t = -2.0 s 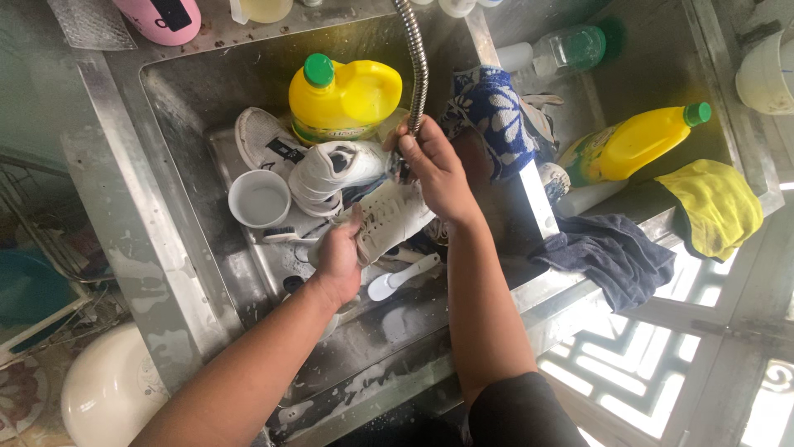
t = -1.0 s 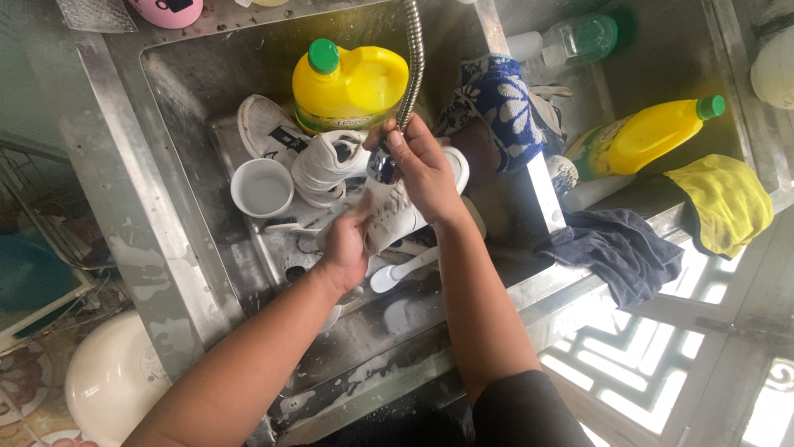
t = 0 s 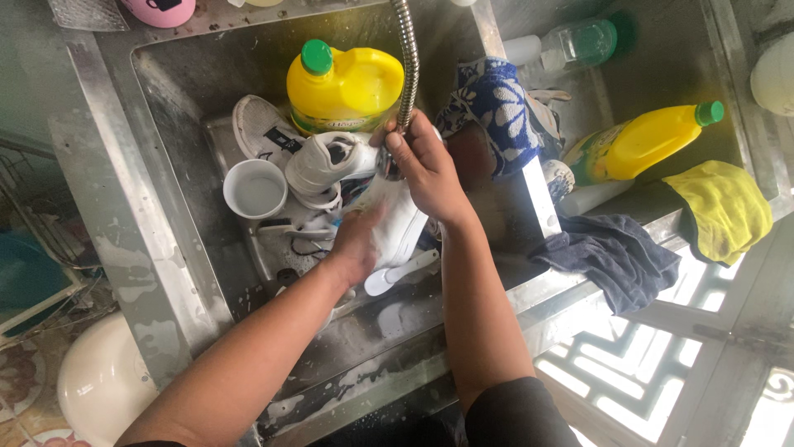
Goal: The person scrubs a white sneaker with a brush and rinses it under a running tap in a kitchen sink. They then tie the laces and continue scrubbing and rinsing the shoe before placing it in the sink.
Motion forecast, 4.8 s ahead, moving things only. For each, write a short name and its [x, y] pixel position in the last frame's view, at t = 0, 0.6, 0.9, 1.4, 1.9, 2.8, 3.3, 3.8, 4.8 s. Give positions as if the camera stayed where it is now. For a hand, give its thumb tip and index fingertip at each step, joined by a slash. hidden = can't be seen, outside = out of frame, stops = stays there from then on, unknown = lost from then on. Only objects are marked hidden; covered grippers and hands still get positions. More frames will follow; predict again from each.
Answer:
white lace-up sneaker: [395, 214] [391, 206] [389, 209] [381, 207] [379, 203] [387, 206] [379, 208] stops
flexible metal faucet hose: [409, 68] [406, 67] [412, 69] [399, 71] [394, 80] stops
left hand: [378, 209]/[387, 209] [371, 192]/[389, 194] [365, 186]/[385, 191] [386, 208]/[387, 195] [394, 245]/[382, 242] [389, 247]/[366, 235] [361, 248]/[364, 245] [380, 249]/[362, 239] [359, 226]/[335, 204]
right hand: [393, 136]/[387, 128] [384, 143]/[380, 132] [391, 141]/[387, 130] [374, 148]/[375, 133] [374, 148]/[375, 131] [370, 146]/[367, 134] [375, 142]/[373, 127] [373, 143]/[370, 128] [372, 139]/[369, 120]

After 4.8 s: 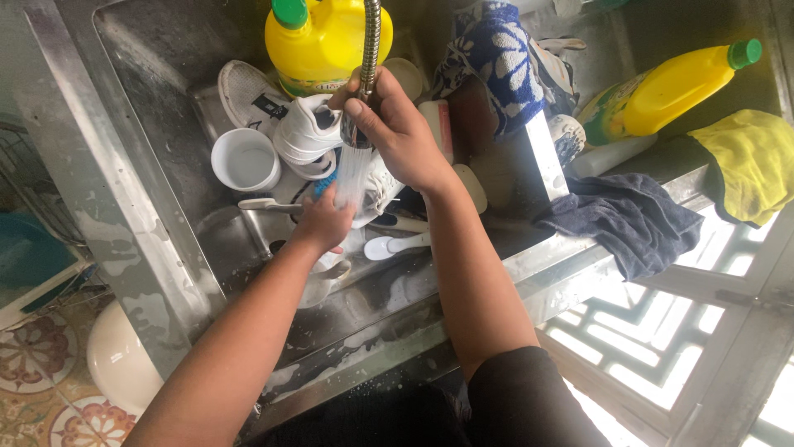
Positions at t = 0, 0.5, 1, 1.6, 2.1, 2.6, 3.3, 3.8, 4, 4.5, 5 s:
white lace-up sneaker: [372, 186] [371, 180] [370, 182] [369, 183] [377, 176] [382, 174] [392, 177] [322, 152] [282, 122] outside outside
flexible metal faucet hose: [372, 37] [372, 33] [375, 35] [371, 38] [376, 35] [390, 34] [403, 29] outside outside outside outside
left hand: [354, 203]/[330, 181] [364, 219]/[344, 181] [331, 177]/[340, 178] [327, 174]/[337, 180] [361, 196]/[354, 176] [359, 191]/[355, 178] [352, 201]/[361, 197] [284, 215]/[296, 201] [249, 201]/[259, 180] [187, 102]/[197, 74] [184, 96]/[205, 75]
right hand: [351, 106]/[348, 85] [354, 99]/[350, 84] [356, 99]/[350, 86] [354, 100]/[350, 86] [361, 95]/[360, 82] [373, 93]/[371, 82] [394, 80]/[388, 72] [416, 71]/[407, 61] [410, 70]/[385, 73] [381, 69]/[341, 80] [364, 101]/[343, 113]

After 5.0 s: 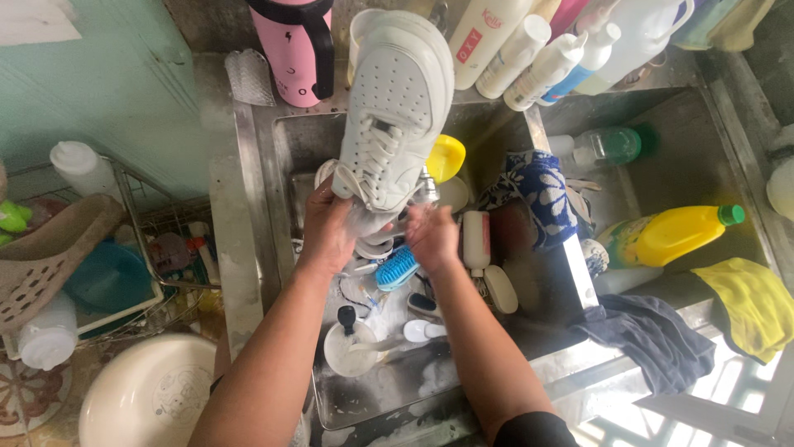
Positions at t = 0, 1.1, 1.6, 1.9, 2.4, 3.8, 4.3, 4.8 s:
white lace-up sneaker: [392, 122] [444, 181] [444, 196] [470, 225] [512, 368] [495, 368] [579, 349] [579, 349]
white lace-up sneaker: [372, 246] [506, 248] [486, 241] [448, 272] [461, 257] stops
left hand: [350, 186]/[363, 174] [392, 234]/[407, 218] [398, 245]/[410, 225] [406, 251]/[421, 236] [423, 321]/[450, 313] unknown
right hand: [439, 202]/[419, 208] [474, 277]/[481, 252] [474, 283]/[486, 250] [447, 280]/[451, 271] [556, 357]/[488, 336] [450, 360]/[465, 364] outside outside

